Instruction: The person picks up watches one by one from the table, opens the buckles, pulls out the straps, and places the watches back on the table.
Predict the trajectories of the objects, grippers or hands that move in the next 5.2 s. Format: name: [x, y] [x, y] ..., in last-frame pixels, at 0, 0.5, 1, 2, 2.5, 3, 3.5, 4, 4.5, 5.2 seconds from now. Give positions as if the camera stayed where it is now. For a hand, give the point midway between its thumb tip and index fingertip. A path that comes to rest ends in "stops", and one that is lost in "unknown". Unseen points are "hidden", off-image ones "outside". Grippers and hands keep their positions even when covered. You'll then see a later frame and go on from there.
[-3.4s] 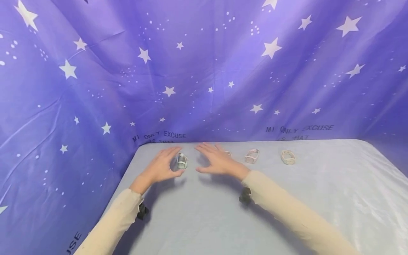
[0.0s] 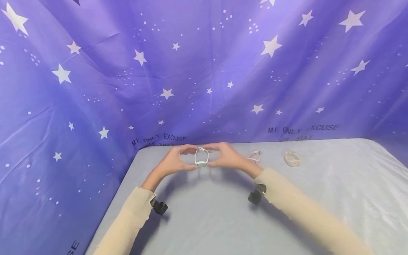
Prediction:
pale mint green watch: [201, 158] [219, 156] [233, 159] [234, 171] [233, 174] [234, 176] [233, 174] [233, 168] [235, 163] [239, 158]
left hand: [201, 159] [218, 157] [231, 161] [234, 171] [233, 175] [232, 177] [232, 172] [233, 166] [233, 162] [237, 162]
right hand: [207, 157] [225, 156] [239, 160] [240, 171] [239, 174] [240, 176] [240, 174] [236, 166] [238, 162] [242, 158]

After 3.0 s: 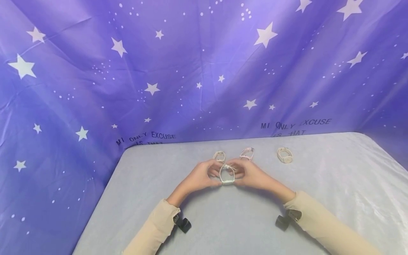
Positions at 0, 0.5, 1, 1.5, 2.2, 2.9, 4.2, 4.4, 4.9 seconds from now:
pale mint green watch: [227, 176] [226, 174] [225, 168] [227, 163] [232, 158] [233, 160] stops
left hand: [225, 177] [224, 171] [225, 166] [226, 161] [229, 162] [232, 160] [231, 164] stops
right hand: [233, 176] [232, 173] [229, 165] [231, 161] [235, 157] [234, 160] [232, 165] stops

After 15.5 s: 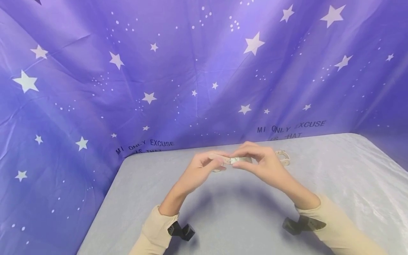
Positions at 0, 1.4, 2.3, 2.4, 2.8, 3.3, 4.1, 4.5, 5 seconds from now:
pale mint green watch: [232, 162] [229, 173] [227, 174] [227, 174] [228, 174] [226, 171] [225, 169] [228, 169] [228, 167]
right hand: [234, 163] [232, 173] [235, 171] [235, 172] [238, 172] [238, 169] [232, 164] stops

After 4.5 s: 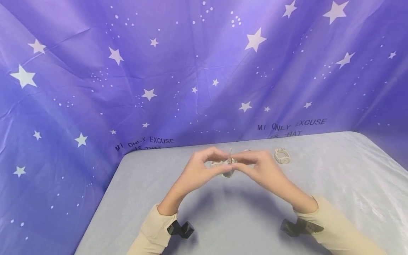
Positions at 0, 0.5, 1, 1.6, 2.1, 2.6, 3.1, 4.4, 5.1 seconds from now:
pale mint green watch: [228, 166] [228, 164] [229, 162] [229, 162] [228, 161] [227, 161] [227, 158] [216, 159] [190, 150]
left hand: [234, 164] [232, 162] [231, 162] [229, 164] [224, 163] [228, 164] [224, 161] [208, 145] [180, 136]
right hand: [233, 164] [234, 164] [234, 164] [235, 164] [237, 161] [237, 160] [240, 156] [234, 139] [212, 132]

